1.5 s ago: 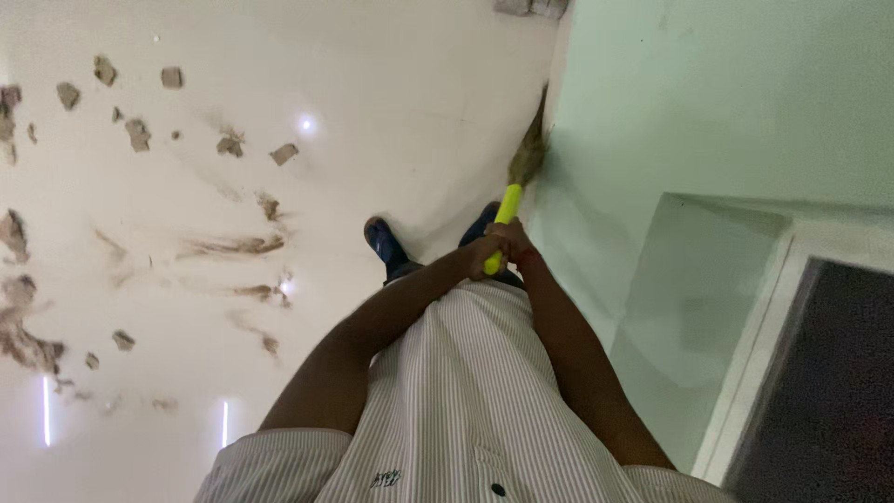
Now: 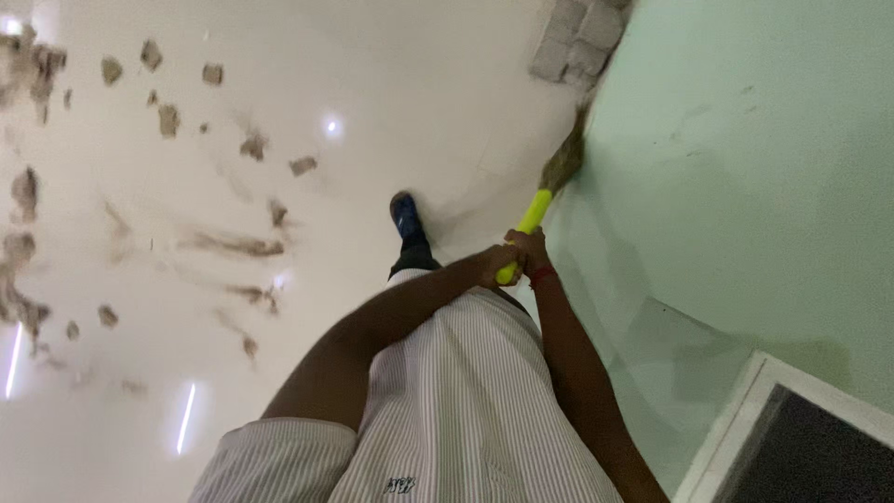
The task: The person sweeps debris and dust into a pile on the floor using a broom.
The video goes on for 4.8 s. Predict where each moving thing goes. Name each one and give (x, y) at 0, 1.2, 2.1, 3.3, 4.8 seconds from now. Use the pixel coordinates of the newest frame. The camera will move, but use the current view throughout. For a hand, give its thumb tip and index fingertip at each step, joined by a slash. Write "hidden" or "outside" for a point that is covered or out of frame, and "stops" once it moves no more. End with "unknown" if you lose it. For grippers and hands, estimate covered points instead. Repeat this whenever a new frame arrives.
grass broom with neon yellow handle: (545, 193) (447, 126) (501, 133) (514, 47) outside
left hand: (525, 259)/(522, 262) (482, 214)/(479, 221) (527, 184)/(529, 185) (532, 134)/(532, 142) (525, 52)/(524, 57)
right hand: (508, 232)/(520, 229) (449, 194)/(460, 177) (496, 169)/(494, 167) (506, 118)/(523, 100) (490, 37)/(497, 35)

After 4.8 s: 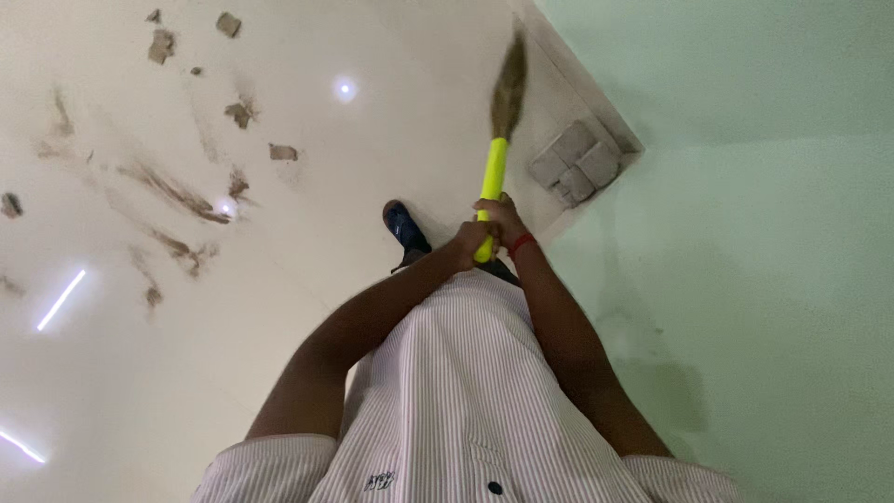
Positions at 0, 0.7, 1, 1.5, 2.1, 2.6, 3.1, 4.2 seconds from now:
grass broom with neon yellow handle: (499, 142) (449, 174) (387, 175) (422, 132) (568, 148) (519, 143) (508, 96) (493, 106)
left hand: (500, 229)/(498, 232) (480, 233)/(483, 236) (442, 224)/(445, 226) (471, 226)/(470, 229) (556, 206)/(556, 208) (532, 195)/(536, 201) (553, 171)/(555, 171) (524, 144)/(526, 148)
right hand: (477, 204)/(486, 198) (448, 219)/(453, 220) (407, 221)/(413, 217) (437, 202)/(442, 194) (539, 181)/(539, 187) (508, 196)/(510, 197) (517, 159)/(518, 151) (494, 141)/(497, 150)

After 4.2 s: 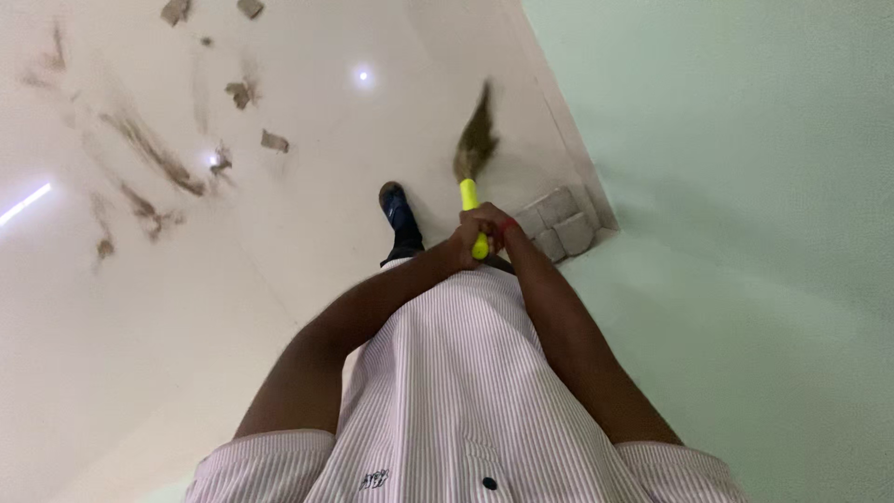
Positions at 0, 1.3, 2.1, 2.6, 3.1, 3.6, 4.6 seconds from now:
grass broom with neon yellow handle: (468, 182) (491, 143) (333, 140) (456, 64) (523, 88) (438, 103) (462, 0)
left hand: (487, 226)/(488, 229) (502, 201)/(503, 203) (410, 180)/(417, 179) (474, 162)/(477, 166) (542, 139)/(541, 143) (483, 138)/(485, 137) (485, 92)/(487, 95)
right hand: (460, 215)/(462, 221) (477, 182)/(482, 183) (371, 180)/(377, 174) (450, 142)/(463, 128) (510, 120)/(509, 123) (455, 152)/(462, 155) (456, 74)/(472, 69)

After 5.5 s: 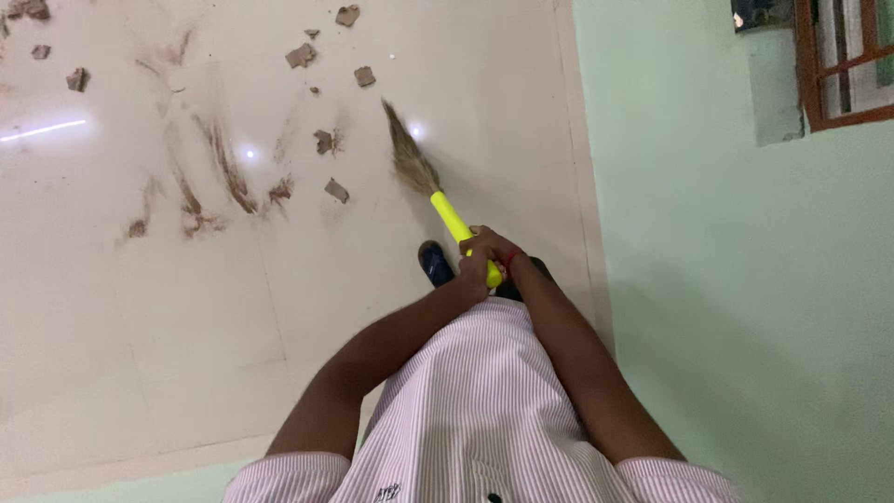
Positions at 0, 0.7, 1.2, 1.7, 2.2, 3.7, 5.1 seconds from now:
grass broom with neon yellow handle: (439, 197) (587, 188) (567, 187) (496, 184) (576, 102) (459, 116) (512, 83)
left hand: (492, 259)/(496, 260) (576, 238)/(575, 240) (585, 219)/(587, 221) (559, 214)/(562, 214) (599, 185)/(572, 184) (544, 172)/(515, 185) (583, 112)/(572, 116)
right hand: (461, 260)/(463, 255) (560, 218)/(560, 221) (551, 220)/(555, 224) (527, 223)/(520, 217) (570, 165)/(577, 157) (508, 175)/(505, 155) (546, 119)/(541, 121)

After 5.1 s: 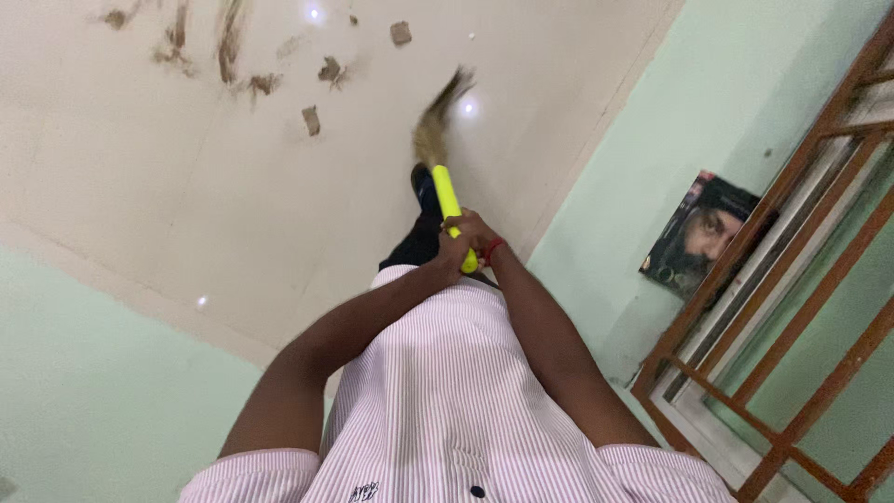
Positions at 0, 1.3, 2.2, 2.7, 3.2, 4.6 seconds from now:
grass broom with neon yellow handle: (440, 169) (510, 130) (503, 32) (605, 98) (534, 51) outside
left hand: (477, 238)/(474, 233) (524, 187)/(525, 190) (521, 159)/(515, 161) (604, 164)/(605, 162) (557, 104)/(560, 106) outside/(537, 1)
right hand: (442, 222)/(445, 218) (501, 167)/(503, 168) (497, 132)/(519, 107) (579, 126)/(574, 128) (523, 99)/(524, 103) (502, 33)/(503, 41)

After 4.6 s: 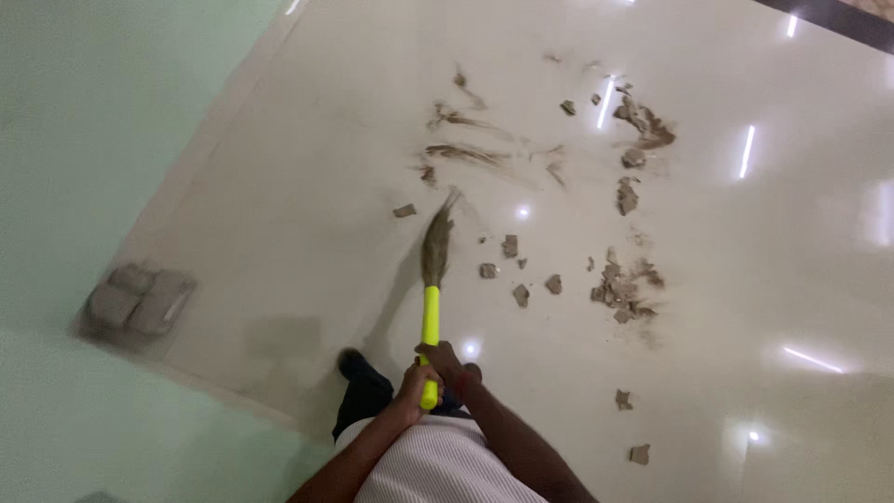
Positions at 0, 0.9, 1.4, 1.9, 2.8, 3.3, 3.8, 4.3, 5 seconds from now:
grass broom with neon yellow handle: (432, 291) (350, 367) (427, 339) (495, 315) (342, 381) (422, 353) (406, 336) (304, 378) (410, 358)
squarish brown debris piece: (487, 270) (487, 270) (487, 270) (534, 262) (512, 272) stops
left hand: (438, 376)/(436, 373) (390, 392)/(395, 393) (461, 368)/(462, 369) (480, 366)/(479, 366) (400, 394)/(402, 396) (445, 396)/(444, 398) (424, 406)/(425, 403) (363, 407)/(366, 404) (408, 401)/(408, 404)
right hand: (413, 350)/(413, 353) (356, 395)/(356, 392) (426, 361)/(427, 360) (467, 360)/(467, 356) (366, 397)/(372, 403) (413, 386)/(422, 369) (404, 383)/(417, 377) (334, 414)/(340, 398) (390, 385)/(392, 393)

